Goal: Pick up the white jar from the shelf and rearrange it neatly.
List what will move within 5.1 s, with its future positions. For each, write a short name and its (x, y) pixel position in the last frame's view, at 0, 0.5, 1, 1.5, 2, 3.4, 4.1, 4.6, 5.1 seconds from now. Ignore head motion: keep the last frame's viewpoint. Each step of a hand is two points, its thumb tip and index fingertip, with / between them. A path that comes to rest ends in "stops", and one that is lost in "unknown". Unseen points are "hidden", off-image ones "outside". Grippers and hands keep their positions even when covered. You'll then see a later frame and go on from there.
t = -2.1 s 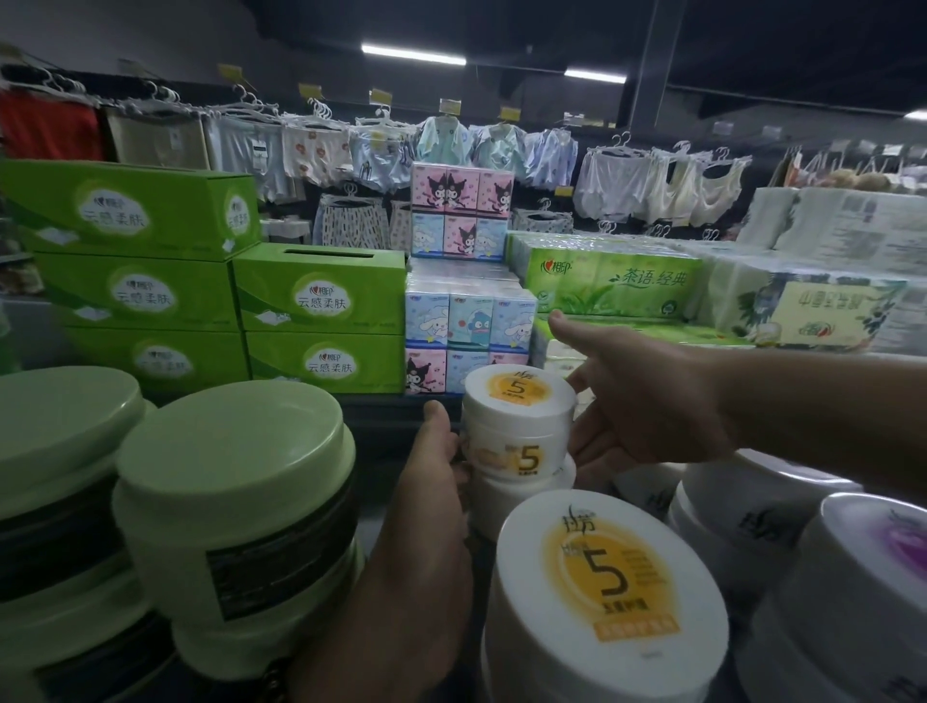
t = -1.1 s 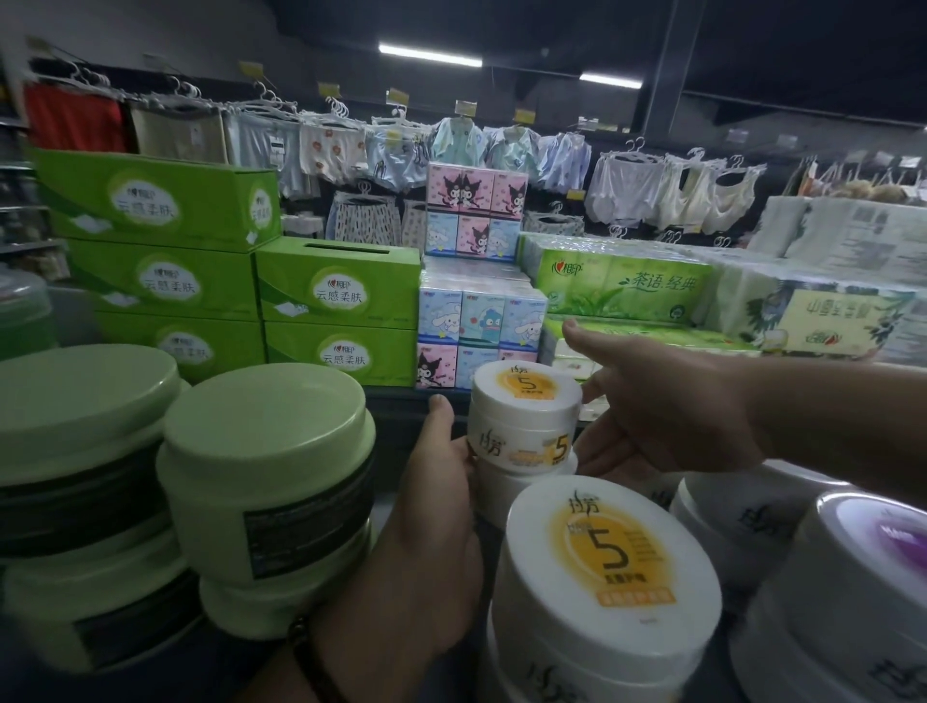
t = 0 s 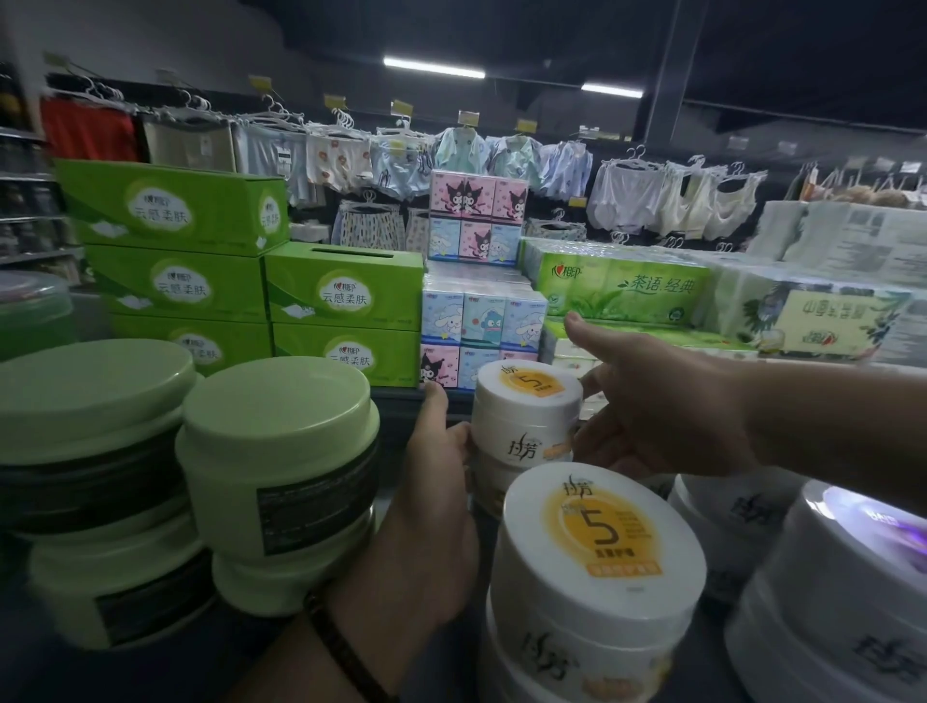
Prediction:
white jar with yellow label: (526, 412) (529, 412) (529, 413) (543, 415) (549, 417) (544, 425) (540, 426) (540, 414) (537, 416)
left hand: (439, 379)/(518, 421) (443, 389)/(506, 421) (436, 387)/(522, 440) (441, 395)/(539, 460) (437, 398)/(534, 455) (451, 369)/(532, 398) (457, 370)/(534, 393) (458, 366)/(520, 394) (461, 372)/(535, 401)
right hand: (559, 316)/(556, 405) (554, 317)/(530, 418) (565, 312)/(550, 411) (564, 320)/(538, 425) (560, 324)/(538, 427) (512, 418)/(613, 392) (493, 409)/(596, 389) (555, 319)/(594, 374) (567, 388)/(568, 433)

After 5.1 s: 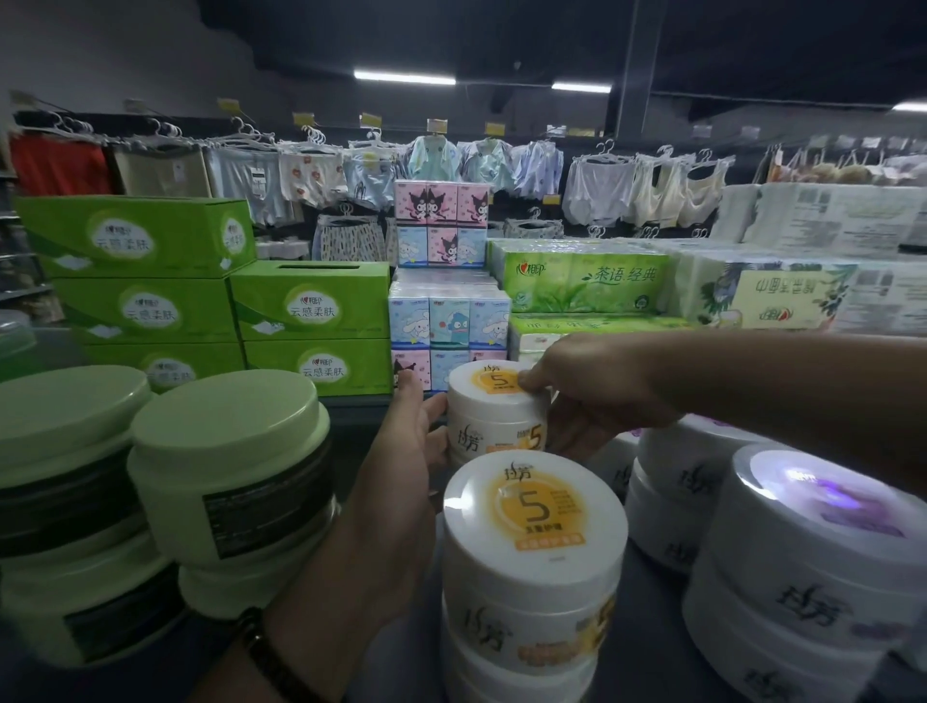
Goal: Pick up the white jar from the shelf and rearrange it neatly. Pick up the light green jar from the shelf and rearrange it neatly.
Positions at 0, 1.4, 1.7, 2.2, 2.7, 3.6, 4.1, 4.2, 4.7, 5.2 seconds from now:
white jar with yellow label: (497, 410) (498, 424) (499, 426) (501, 424) (493, 435) stops
white jar with yellow label: (453, 467) hidden hidden hidden (448, 529) stops
light green jar with dark label: (232, 470) (232, 470) (232, 470) (232, 470) (232, 470) (232, 470) (232, 470) (230, 470) (240, 482) (260, 470)
light green jar with dark label: (246, 591) (246, 591) (246, 591) (246, 591) (246, 591) (246, 591) (246, 591) (250, 602) (260, 614) (273, 602)
left hand: (412, 373)/(487, 395) (406, 400)/(501, 421) (400, 407)/(496, 424) (407, 424)/(485, 439) (337, 583)/(439, 556) outside/(129, 615) outside/(132, 539) outside/(126, 538) outside/(141, 615) (115, 540)/(196, 604)
right hand: (524, 380)/(531, 424) (529, 406)/(533, 441) (530, 411)/(538, 458) (526, 398)/(538, 438) (519, 287)/(503, 329) (141, 671)/(176, 596) outside/(247, 600) outside/(246, 606) outside/(269, 647) outside/(255, 639)

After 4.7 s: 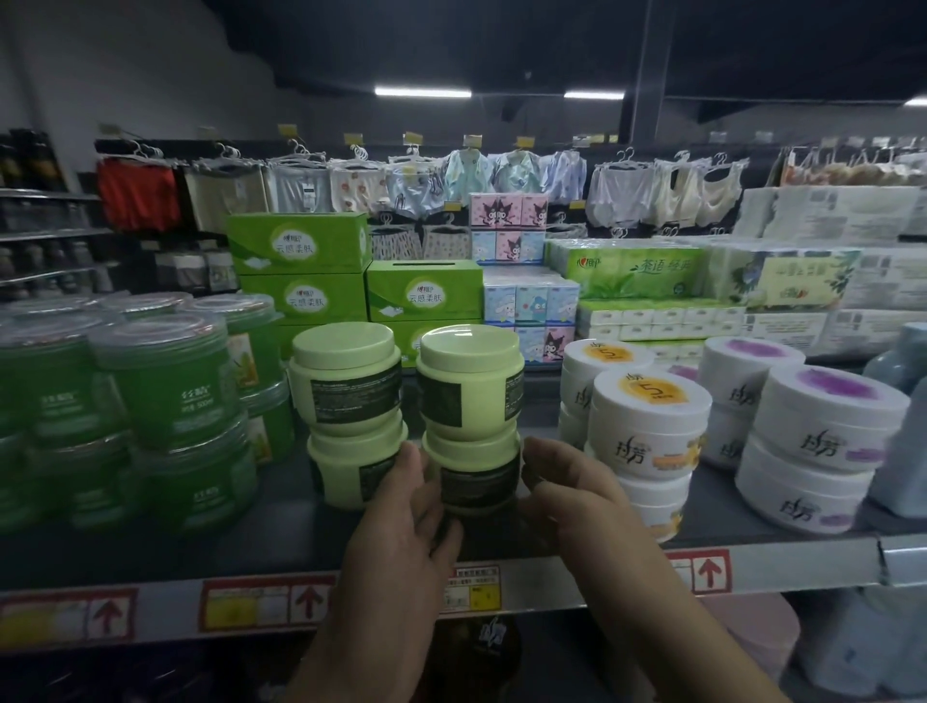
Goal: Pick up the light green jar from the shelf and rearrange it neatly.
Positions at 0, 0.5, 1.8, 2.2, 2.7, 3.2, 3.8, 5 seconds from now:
light green jar with dark label: (471, 381) (470, 380) (473, 389) (473, 389) (474, 391) (482, 396) stops
light green jar with dark label: (472, 470) (471, 469) (471, 480) (470, 483) (470, 487) (481, 495) (477, 497) (477, 503)
left hand: (428, 450)/(459, 432) (422, 404)/(477, 433) (410, 420)/(451, 418) (414, 395)/(472, 410) (413, 420)/(488, 440) (426, 463)/(467, 434) (415, 409)/(490, 434) (412, 452)/(469, 436)
right hand: (529, 514)/(512, 461) (509, 525)/(494, 465) (532, 519)/(497, 466) (494, 573)/(494, 501) (528, 564)/(487, 487) (544, 532)/(496, 471) (550, 589)/(495, 495) (559, 571)/(493, 480)

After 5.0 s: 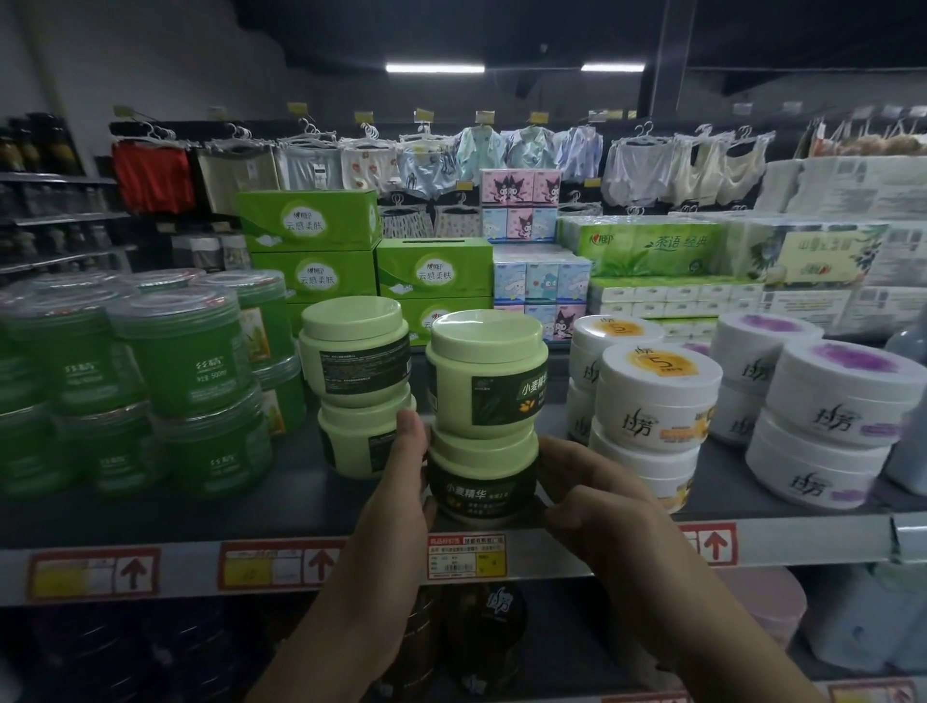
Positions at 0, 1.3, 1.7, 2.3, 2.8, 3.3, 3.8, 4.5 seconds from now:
right hand: (562, 537)/(499, 450) (547, 465)/(525, 366) (558, 484)/(526, 377) (530, 513)/(530, 408) (518, 530)/(528, 408) (522, 528)/(530, 410) (480, 550)/(475, 475) (308, 513)/(356, 411)

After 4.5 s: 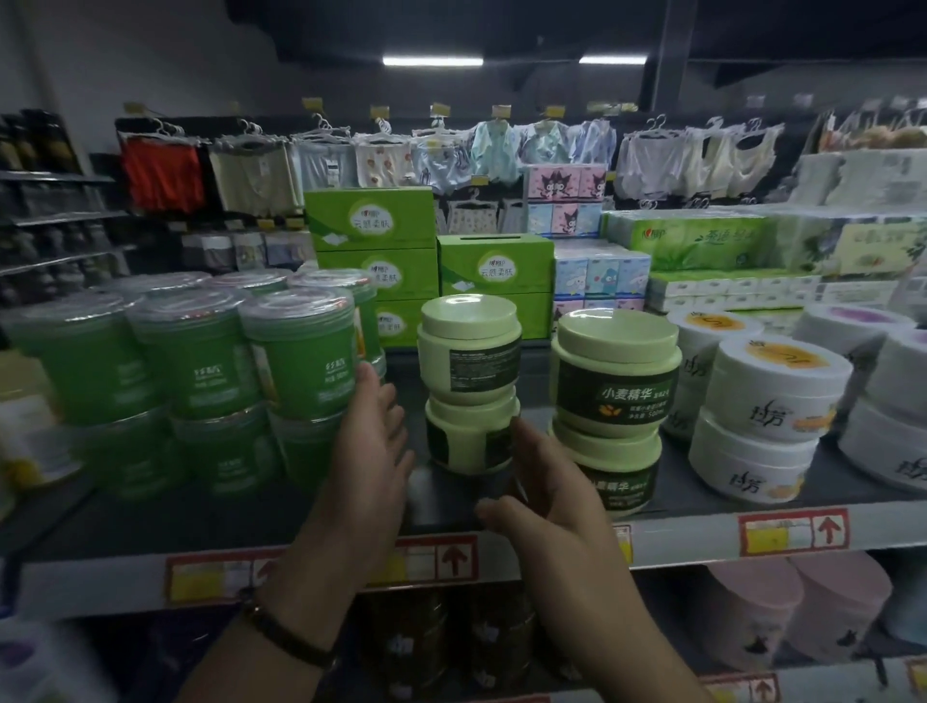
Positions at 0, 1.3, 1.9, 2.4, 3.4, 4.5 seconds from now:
light green jar with dark label: (469, 348) (466, 354) (469, 361) (469, 361) (483, 367) (492, 371)
light green jar with dark label: (472, 433) (461, 442) (463, 454) (464, 453) (474, 463) (485, 473)
left hand: (366, 359)/(394, 375) (376, 351)/(456, 389) (383, 384)/(457, 420) (399, 354)/(475, 388) (397, 376)/(460, 407) (412, 403)/(466, 410)
right hand: (481, 509)/(495, 408) (467, 496)/(474, 448) (488, 513)/(476, 434) (489, 540)/(459, 456) (503, 541)/(480, 477) (516, 556)/(526, 467)

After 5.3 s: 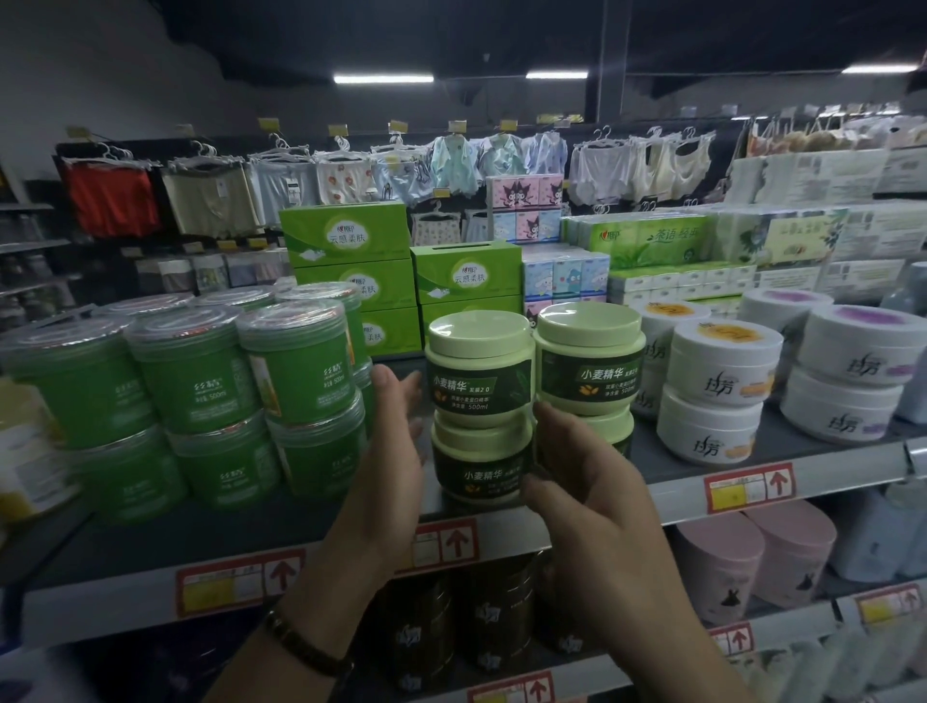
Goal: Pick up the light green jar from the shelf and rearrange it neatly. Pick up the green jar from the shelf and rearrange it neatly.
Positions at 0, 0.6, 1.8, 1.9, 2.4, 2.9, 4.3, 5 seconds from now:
left hand: (376, 355)/(437, 360) (394, 360)/(473, 355) (439, 386)/(448, 343) (437, 387)/(456, 346) (389, 416)/(410, 387) (269, 463)/(251, 413) (232, 431)/(281, 406) (235, 449)/(296, 428)
right hand: (538, 496)/(523, 416) (523, 477)/(528, 373) (514, 493)/(526, 384) (511, 494)/(524, 383) (517, 496)/(495, 438) (371, 505)/(348, 459) (327, 488)/(306, 417) (332, 476)/(331, 407)

